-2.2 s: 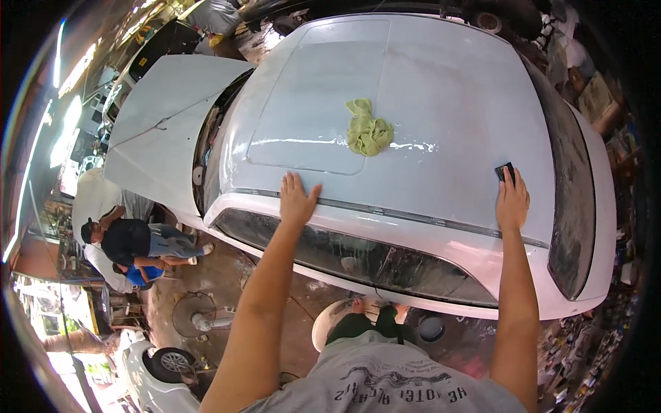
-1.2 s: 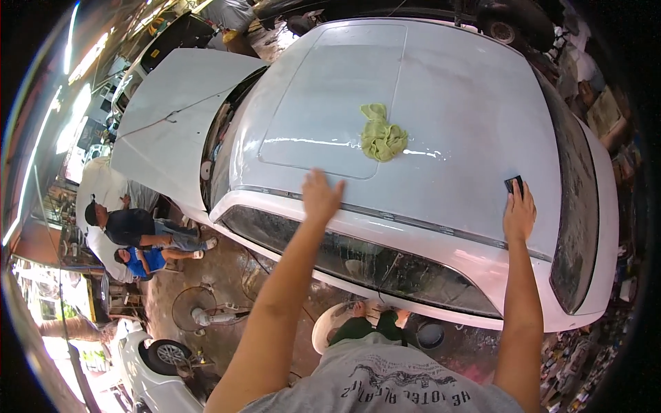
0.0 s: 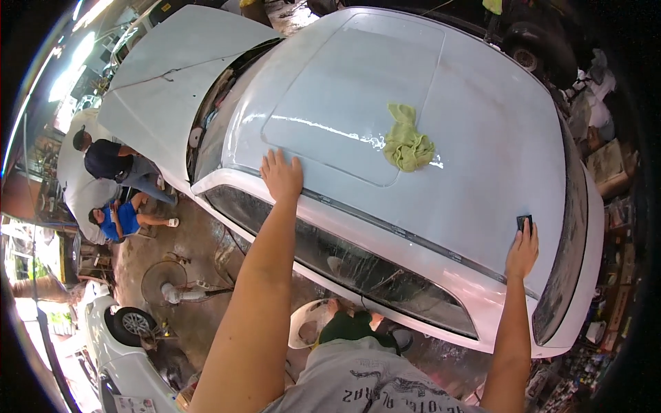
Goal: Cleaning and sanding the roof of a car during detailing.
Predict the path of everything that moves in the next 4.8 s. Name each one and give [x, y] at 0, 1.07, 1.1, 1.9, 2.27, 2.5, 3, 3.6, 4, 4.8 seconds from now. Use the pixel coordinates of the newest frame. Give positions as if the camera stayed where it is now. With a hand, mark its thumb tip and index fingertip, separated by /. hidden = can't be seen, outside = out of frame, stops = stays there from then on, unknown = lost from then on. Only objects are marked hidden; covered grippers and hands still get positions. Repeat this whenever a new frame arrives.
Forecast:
green cloth: [408, 142] [408, 142] [408, 142] [408, 142] [411, 136] [478, 170] [477, 164] [423, 117] [444, 125] [442, 120]
black sanding block: [525, 223] [524, 223] [525, 224] [527, 226] [518, 247] [538, 210] [540, 205] [545, 196] [563, 180] [551, 188]
left hand: [293, 159]/[278, 150] [300, 157]/[286, 150] [300, 157]/[286, 151] [307, 153]/[287, 145] [409, 158]/[400, 124] [472, 186]/[474, 167] [459, 164]/[465, 144] [416, 129]/[407, 100] [428, 134]/[425, 104] [423, 131]/[420, 101]
right hand: [521, 233]/[528, 219] [520, 234]/[527, 221] [521, 234]/[528, 221] [519, 233]/[527, 222] [514, 258]/[522, 244] [530, 216]/[533, 212] [532, 217]/[539, 206] [543, 210]/[548, 199] [559, 188]/[564, 183] [549, 196]/[554, 188]

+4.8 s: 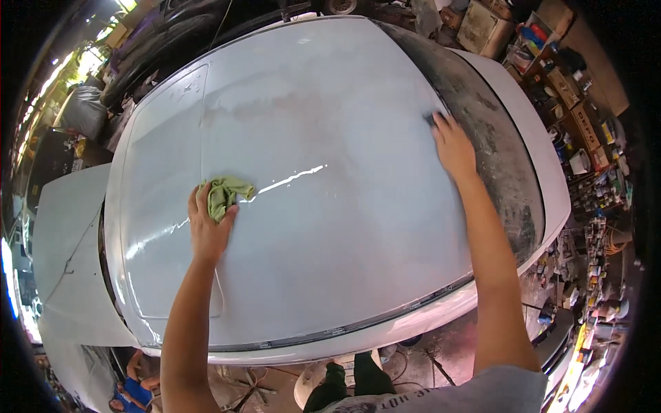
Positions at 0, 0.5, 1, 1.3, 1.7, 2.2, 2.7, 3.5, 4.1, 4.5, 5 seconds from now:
green cloth: [226, 195] [228, 195] [229, 195] [210, 217] [210, 217] [210, 217] [210, 217] [210, 217] [210, 217] [210, 217] [221, 204]
black sanding block: [433, 120] [417, 83] [396, 229] [392, 222] [396, 216] [398, 218] [402, 210] [391, 225] [303, 247] [290, 165] [232, 171]
left hand: [232, 208]/[206, 183] [240, 207]/[211, 182] [253, 197]/[214, 173] [258, 243]/[219, 224] [245, 279]/[215, 265] [249, 281]/[221, 266] [260, 291]/[236, 273] [258, 287]/[234, 274] [252, 301]/[226, 278] [256, 306]/[232, 279] [254, 306]/[230, 280]
right hand: [435, 132]/[436, 116] [419, 93]/[421, 81] [399, 234]/[399, 210] [392, 221]/[393, 197] [397, 213]/[399, 190] [398, 213]/[400, 189] [405, 206]/[408, 183] [400, 226]/[399, 204] [327, 230]/[323, 208] [313, 159]/[323, 147] [257, 170]/[256, 152]

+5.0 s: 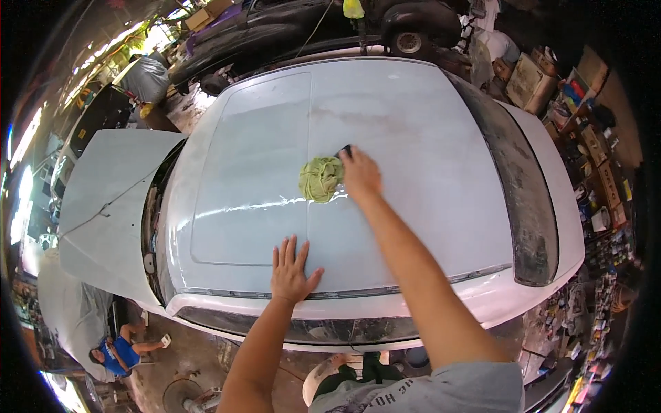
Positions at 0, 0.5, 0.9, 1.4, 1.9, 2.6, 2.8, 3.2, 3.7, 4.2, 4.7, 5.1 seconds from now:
green cloth: [320, 179] [289, 213] [289, 213] [289, 213] [289, 213] [289, 213] [289, 213] [290, 198] [361, 128] [418, 161] [413, 165] [406, 165]
black sanding block: [345, 154] [365, 207] [399, 221] [399, 220] [399, 220] [341, 223] [339, 235] [339, 235] [339, 235] [360, 234] [370, 246] [359, 112]
left hand: [321, 270]/[308, 242] [322, 265]/[308, 238] [328, 263]/[313, 237] [329, 260]/[314, 236] [331, 260]/[315, 235] [331, 257]/[318, 234] [328, 258]/[314, 236] [329, 262]/[315, 239] [319, 263]/[309, 240] [349, 214]/[320, 199] [353, 253]/[350, 238] [350, 117]/[344, 112]
right hand: [350, 164]/[351, 151] [369, 219]/[368, 200] [400, 232]/[403, 213] [402, 229]/[404, 211] [403, 228]/[407, 210] [345, 228]/[354, 212] [305, 231]/[306, 202] [289, 216]/[288, 189] [349, 125]/[363, 117] [408, 172]/[418, 155] [405, 178]/[412, 162] [396, 180]/[404, 163]

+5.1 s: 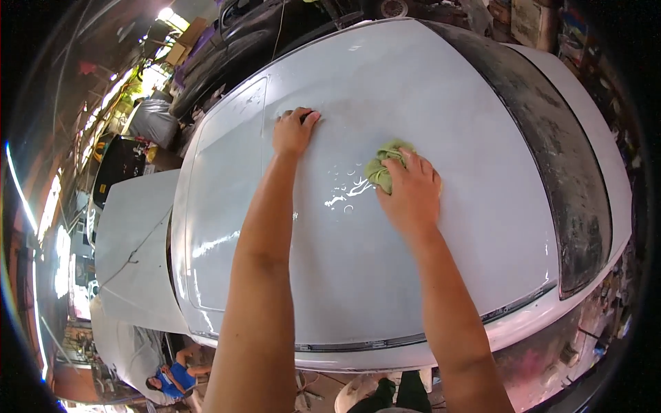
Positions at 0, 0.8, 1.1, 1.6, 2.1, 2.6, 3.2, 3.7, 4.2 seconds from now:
green cloth: [388, 165] [406, 168] [390, 172] [393, 172] [398, 171] [404, 168] stops
black sanding block: [306, 117] [310, 211] [269, 122] [265, 120] [276, 139] [292, 203] [306, 158] [328, 171] [351, 190]
left hand: [313, 121]/[307, 117] [318, 216]/[313, 202] [274, 125]/[267, 126] [279, 126]/[273, 126] [283, 141]/[276, 140] [302, 205]/[293, 194] [316, 162]/[309, 156] [333, 173]/[325, 165] [356, 198]/[348, 184]
right hand: [380, 188]/[385, 163] [400, 191]/[406, 168] [381, 194]/[387, 169] [388, 195]/[394, 171] [391, 195]/[397, 170] [398, 190]/[404, 165] stops

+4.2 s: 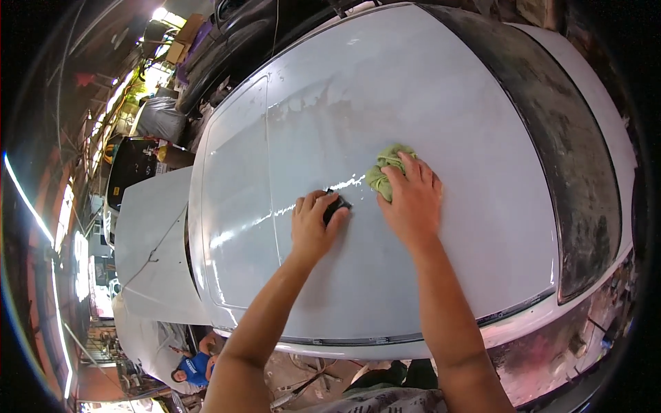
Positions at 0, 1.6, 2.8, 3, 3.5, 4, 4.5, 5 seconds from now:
green cloth: [388, 170] [384, 171] [392, 172] [369, 172] [384, 173] [388, 172] [390, 172] [382, 170]
black sanding block: [335, 206] [333, 144] [328, 196] [278, 114] [294, 178] [296, 236] [291, 247] [275, 176]
left hand: [344, 204]/[335, 189] [339, 146]/[330, 139] [326, 180]/[319, 171] [293, 114]/[285, 115] [301, 172]/[293, 168] [302, 224]/[293, 215] [293, 240]/[285, 231] [279, 181]/[270, 176]
right hand: [384, 196]/[389, 171] [376, 195]/[380, 170] [377, 197]/[382, 173] [368, 197]/[373, 172] [377, 198]/[381, 173] [382, 197]/[387, 173] [382, 197]/[386, 170] [378, 194]/[380, 167]

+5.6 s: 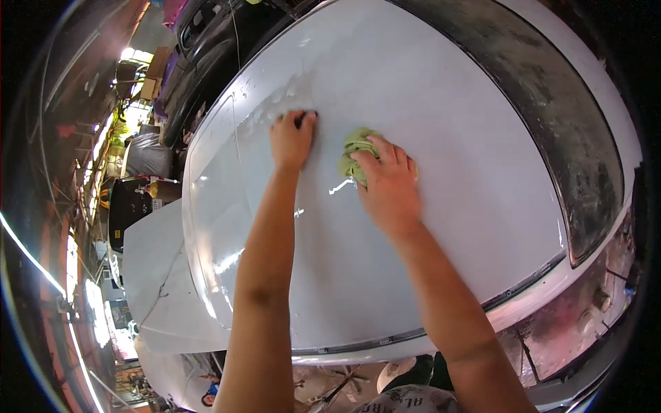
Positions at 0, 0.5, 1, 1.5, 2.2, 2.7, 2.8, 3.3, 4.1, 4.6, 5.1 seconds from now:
green cloth: [358, 154] [353, 150] [369, 130] [369, 135] [365, 130] [378, 136] [387, 162] [348, 274] [536, 204] [424, 222] [317, 251]
black sanding block: [304, 119] [309, 100] [318, 131] [335, 244] [282, 196] [357, 275] [343, 292] [249, 306] [250, 312] [250, 311] [271, 306]
left hand: [315, 121]/[305, 120] [318, 104]/[305, 105] [329, 132]/[316, 131] [342, 236]/[332, 227] [295, 196]/[286, 191] [363, 280]/[356, 261] [346, 300]/[342, 283] [261, 309]/[246, 302] [260, 306]/[249, 298] [260, 304]/[249, 296] [285, 303]/[275, 295]
right hand: [365, 179]/[360, 155] [358, 176]/[353, 151] [362, 154]/[375, 130] [371, 153]/[381, 131] [361, 154]/[364, 133] [377, 166]/[382, 146] [384, 197]/[392, 176] [338, 297]/[338, 292] [528, 209]/[534, 193] [412, 237]/[432, 216] [457, 280]/[481, 248]

